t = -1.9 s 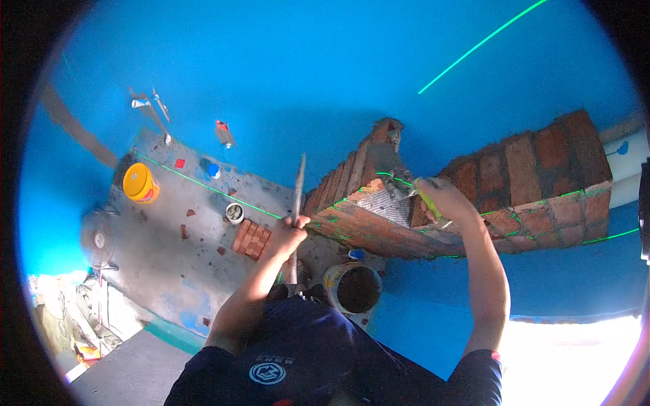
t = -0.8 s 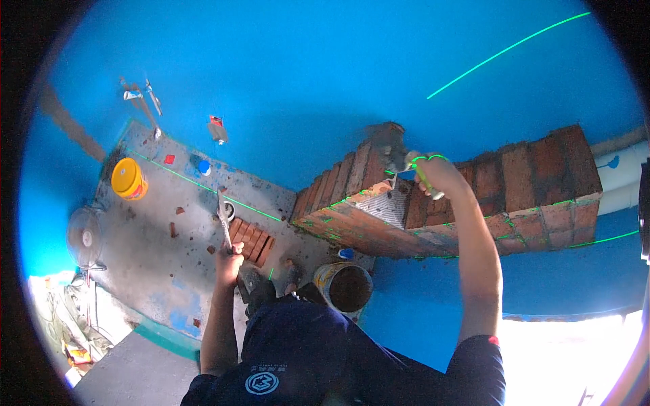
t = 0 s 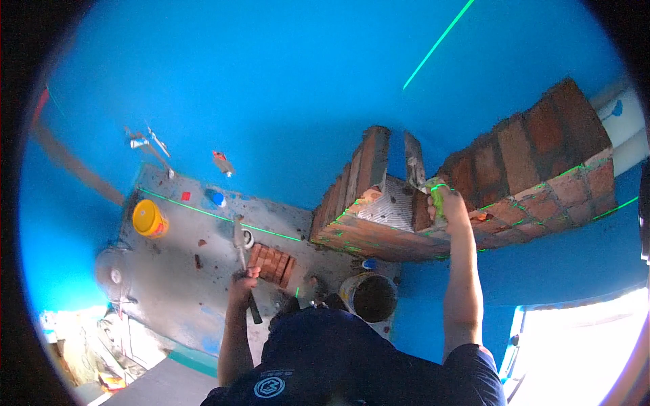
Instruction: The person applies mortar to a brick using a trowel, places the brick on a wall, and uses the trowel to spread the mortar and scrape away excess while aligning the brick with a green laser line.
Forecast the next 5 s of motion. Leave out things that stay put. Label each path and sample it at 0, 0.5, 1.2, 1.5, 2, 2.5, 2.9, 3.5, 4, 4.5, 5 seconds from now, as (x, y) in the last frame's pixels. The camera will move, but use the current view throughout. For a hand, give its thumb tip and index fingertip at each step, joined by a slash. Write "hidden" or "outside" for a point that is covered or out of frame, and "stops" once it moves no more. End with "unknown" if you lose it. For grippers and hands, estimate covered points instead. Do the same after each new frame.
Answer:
green-handled plastering trowel: (420, 179) (399, 183) (396, 180) (396, 179) (393, 182) (393, 164) (380, 168) (399, 185) (373, 216) (376, 266) (388, 311)
long metal brick trowel: (243, 259) (264, 255) (252, 264) (247, 269) (250, 273) (246, 271) (241, 284) (230, 290) (231, 285) (231, 283) (259, 302)
left hand: (252, 280)/(254, 273) (272, 281)/(275, 271) (262, 286)/(265, 275) (257, 288)/(259, 280) (259, 289)/(260, 280) (257, 292)/(259, 286) (252, 302)/(255, 294) (239, 304)/(243, 297) (243, 305)/(245, 295) (240, 304)/(243, 297) (264, 301)/(267, 308)
right hand: (438, 184)/(430, 192) (406, 181)/(403, 199) (404, 182)/(399, 200) (412, 183)/(402, 193) (406, 180)/(397, 191) (402, 161)/(402, 175) (388, 170)/(390, 174) (406, 187)/(412, 195) (388, 229)/(393, 243) (381, 292)/(378, 300) (395, 314)/(395, 318)

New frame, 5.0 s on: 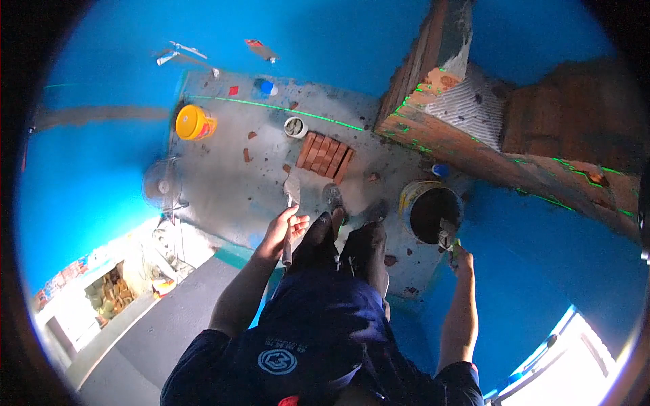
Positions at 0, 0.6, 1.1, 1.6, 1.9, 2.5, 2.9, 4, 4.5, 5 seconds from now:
green-handled plastering trowel: (448, 238) (445, 233) (437, 249) stops
long metal brick trowel: (290, 208) (336, 216) (349, 215) (431, 232) (439, 223) (427, 221) (433, 228) (468, 288) (461, 286) (480, 310)
red brick: hidden hidden hidden hidden hidden (340, 158) (346, 177) (420, 245) (424, 256) (472, 249)
left hand: (296, 207)/(301, 215) (336, 217)/(339, 228) (355, 214)/(356, 223) (363, 206)/(358, 204) (335, 169)/(325, 167) (341, 171)/(335, 162) (342, 177)/(340, 171) (394, 247)/(434, 228) (399, 257)/(448, 234) (455, 266)/(476, 237)
right hand: (455, 243)/(453, 248) (441, 239)/(447, 242) (426, 262)/(433, 252) (422, 252)/(423, 256) (433, 241)/(433, 249) (435, 238)/(435, 241) (448, 248)/(445, 255) (456, 326)/(441, 327) (447, 342)/(457, 344) (447, 352)/(462, 351)

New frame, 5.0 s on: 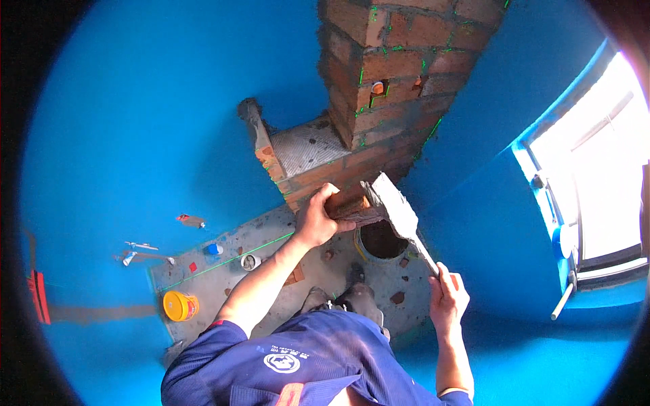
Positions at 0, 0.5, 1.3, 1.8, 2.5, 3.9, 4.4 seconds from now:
long metal brick trowel: (411, 231) (404, 251) (409, 296) (407, 281) (429, 265) (272, 190) (268, 167)
red brick: (350, 208) (333, 214) (264, 214) (229, 128) (240, 120) (240, 118) (246, 123)
left hand: (355, 226)/(344, 201) (336, 225)/(322, 202) (260, 216)/(245, 207) (236, 103)/(213, 94) (246, 103)/(220, 88) stops
right hand: (434, 279)/(440, 265) (407, 280)/(409, 276) (413, 313)/(414, 311) (412, 302)/(412, 297) (431, 285)/(431, 284) (317, 175)/(325, 169) (309, 160)/(323, 159)

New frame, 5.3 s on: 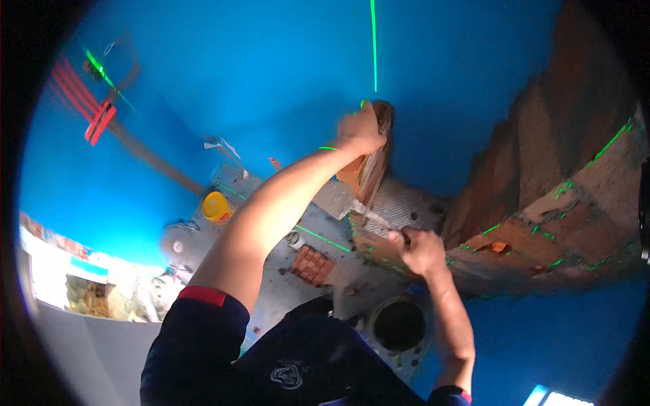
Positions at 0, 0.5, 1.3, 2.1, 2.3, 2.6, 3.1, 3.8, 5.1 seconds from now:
long metal brick trowel: (357, 208) (406, 292) (421, 260) (357, 224) (354, 229) (352, 230) (362, 212) (397, 209) (398, 198)
red brick: (367, 150) (377, 143) (350, 149) (371, 151) (370, 154) (368, 154) (372, 151) (364, 142) (368, 144)
left hand: (380, 137)/(359, 105) (408, 150)/(388, 122) (340, 151)/(334, 151) (385, 149)/(369, 141) (382, 149)/(367, 140) (381, 148)/(366, 138) (384, 148)/(367, 138) (371, 143)/(355, 130) (374, 144)/(359, 131)
right hand: (389, 238)/(404, 245) (414, 327)/(416, 345) (423, 307)/(426, 325) (399, 244)/(417, 250) (394, 246)/(413, 250) (394, 242)/(413, 246) (401, 235)/(420, 242) (392, 241)/(388, 252) (388, 226)/(378, 239)

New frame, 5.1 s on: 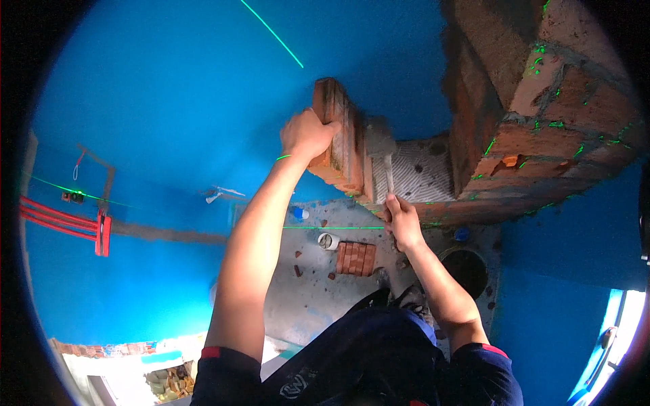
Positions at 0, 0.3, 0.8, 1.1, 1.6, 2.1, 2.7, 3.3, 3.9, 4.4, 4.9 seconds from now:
long metal brick trowel: (387, 162) (375, 152) (366, 132) (362, 120) (361, 94) (372, 114) (434, 186) (330, 212) (321, 206) (318, 181) (321, 156)
left hand: (333, 125)/(315, 120) (337, 126)/(314, 122) (343, 128)/(320, 125) (347, 126)/(325, 123) (351, 120)/(330, 120) (359, 168)/(337, 158) (371, 262)/(373, 249) (341, 240)/(352, 249) (328, 232)/(333, 247) (326, 195)/(329, 212) (330, 165)/(332, 178)
right hand: (391, 195)/(388, 211) (377, 174)/(374, 190) (372, 139)/(369, 153) (376, 129)/(369, 143) (385, 137)/(387, 158) (394, 151)/(409, 149) (427, 252)/(434, 254) (340, 281)/(347, 278) (436, 307)/(442, 310) (448, 319)/(448, 325) (453, 321)/(452, 329)

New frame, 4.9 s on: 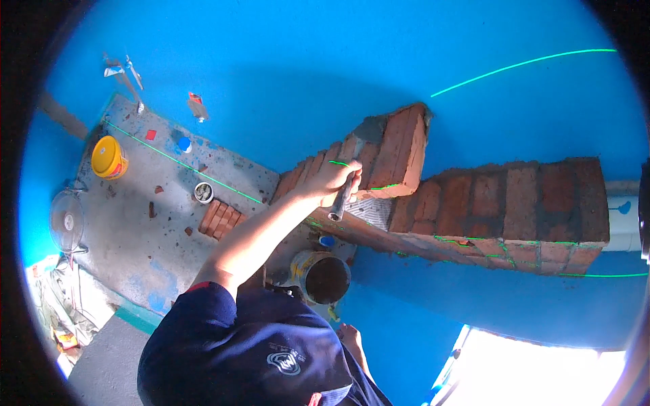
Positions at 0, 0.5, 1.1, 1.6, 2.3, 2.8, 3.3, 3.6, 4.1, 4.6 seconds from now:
long metal brick trowel: (359, 149) (365, 146) (364, 140) (387, 133) (366, 128) (376, 126) (377, 124) (375, 120) (365, 122) (376, 120)
left hand: (360, 164)/(357, 177) (369, 157)/(366, 169) (362, 154)/(357, 167) (376, 153)/(371, 168) (342, 168)/(336, 171) (339, 154)/(330, 156) (339, 151)/(323, 150) (339, 143)/(324, 140) (328, 144)/(321, 138) (341, 139)/(334, 134)
right hand: (341, 320)/(340, 326) (339, 323)/(337, 329) (334, 322)/(333, 328) (334, 318)/(331, 323) (319, 322)/(316, 325) stops

